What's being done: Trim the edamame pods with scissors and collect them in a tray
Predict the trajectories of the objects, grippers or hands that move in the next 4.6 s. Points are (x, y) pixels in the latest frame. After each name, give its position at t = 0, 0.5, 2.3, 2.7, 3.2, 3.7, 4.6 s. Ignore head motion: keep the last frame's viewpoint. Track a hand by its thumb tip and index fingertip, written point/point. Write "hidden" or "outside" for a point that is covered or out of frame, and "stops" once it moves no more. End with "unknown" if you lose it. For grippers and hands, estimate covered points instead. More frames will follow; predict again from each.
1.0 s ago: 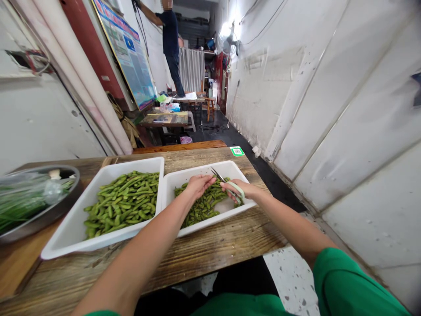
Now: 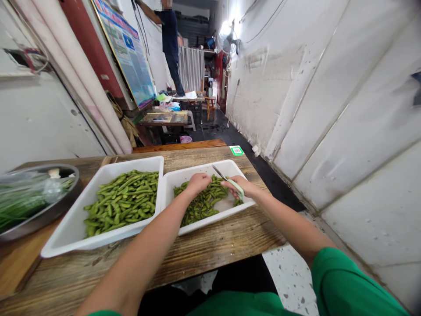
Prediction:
handful of green edamame pods: hidden hidden hidden (208, 176) (214, 175) (217, 186) hidden
left hand: (211, 181)/(210, 183) (220, 197)/(220, 195) unknown

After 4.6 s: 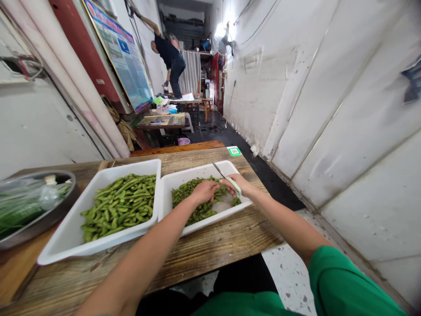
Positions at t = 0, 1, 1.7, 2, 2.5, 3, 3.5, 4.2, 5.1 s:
scissors with pale green handles: (227, 178) (225, 181) (224, 185) (224, 185) (225, 184) (225, 185) (225, 185) (223, 189) (228, 176)
handful of green edamame pods: hidden hidden (206, 180) (206, 180) (203, 182) (206, 181) (207, 181) (162, 162) hidden
left hand: (220, 188)/(220, 194) (225, 205)/(219, 204) (212, 179)/(209, 185) (213, 179)/(210, 184) (209, 180)/(207, 182) (208, 180)/(207, 179) (209, 181)/(209, 179) (166, 165)/(167, 161) (218, 198)/(218, 195)
right hand: (219, 183)/(226, 186) (218, 186)/(226, 189) (217, 188)/(225, 192) (216, 191)/(228, 193) (216, 189)/(226, 192) (216, 185)/(221, 194) (217, 187)/(222, 194) (217, 193)/(227, 196) (222, 179)/(224, 179)

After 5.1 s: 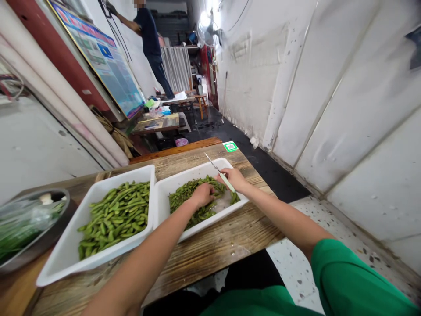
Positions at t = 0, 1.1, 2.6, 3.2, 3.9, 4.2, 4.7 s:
scissors with pale green handles: (222, 175) (219, 186) (220, 178) (218, 186) stops
left hand: (215, 198)/(215, 195) (207, 181)/(206, 183) unknown
right hand: (215, 179)/(218, 178) (210, 192)/(222, 193) (211, 184)/(220, 187) (210, 191)/(221, 193) stops

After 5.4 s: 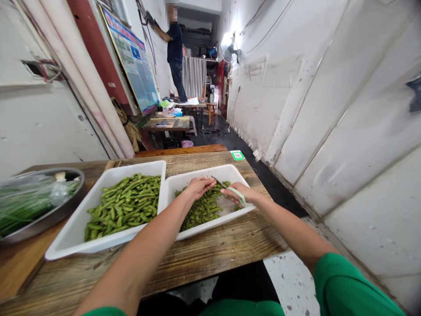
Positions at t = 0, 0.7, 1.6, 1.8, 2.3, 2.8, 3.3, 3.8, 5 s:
left hand: (214, 180)/(211, 180) (214, 202)/(211, 199) (212, 187)/(211, 187) (212, 185)/(211, 185) (215, 185)/(212, 187) (213, 180)/(209, 182) (215, 176)/(209, 179) (210, 179)/(209, 180) (216, 181)/(212, 183)

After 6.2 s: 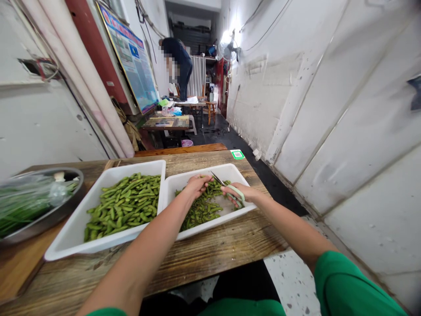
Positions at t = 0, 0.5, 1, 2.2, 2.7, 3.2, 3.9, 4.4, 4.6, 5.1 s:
handful of green edamame pods: (209, 181) (201, 175) hidden hidden hidden hidden hidden hidden hidden hidden
left hand: (214, 176)/(210, 178) (207, 175)/(206, 176) (155, 167)/(152, 161) (216, 185)/(215, 186) (217, 181)/(215, 184) (217, 185)/(213, 185) (216, 179)/(213, 181) (217, 180)/(213, 182) (216, 182)/(212, 182) (210, 194)/(212, 194)

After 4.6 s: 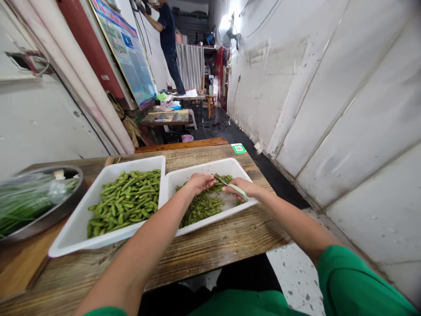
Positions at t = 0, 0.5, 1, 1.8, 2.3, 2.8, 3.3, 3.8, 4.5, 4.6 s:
scissors with pale green handles: (231, 185) (230, 182) (230, 185) (231, 185) (231, 185) (230, 182) (231, 185) (232, 176) stops
left hand: (216, 177)/(212, 178) (211, 189)/(212, 189) (213, 174)/(210, 178) (219, 181)/(218, 182) (216, 183)/(215, 182) (213, 175)/(214, 173) (218, 182)/(215, 181) (210, 174)/(212, 178) (223, 191)/(223, 191) (222, 191)/(222, 190)
right hand: (222, 191)/(234, 194) (223, 189)/(234, 191) (221, 189)/(230, 192) (222, 190)/(231, 192) (222, 192)/(232, 193) (222, 184)/(228, 192) (222, 191)/(233, 193) (224, 180)/(233, 184) stops

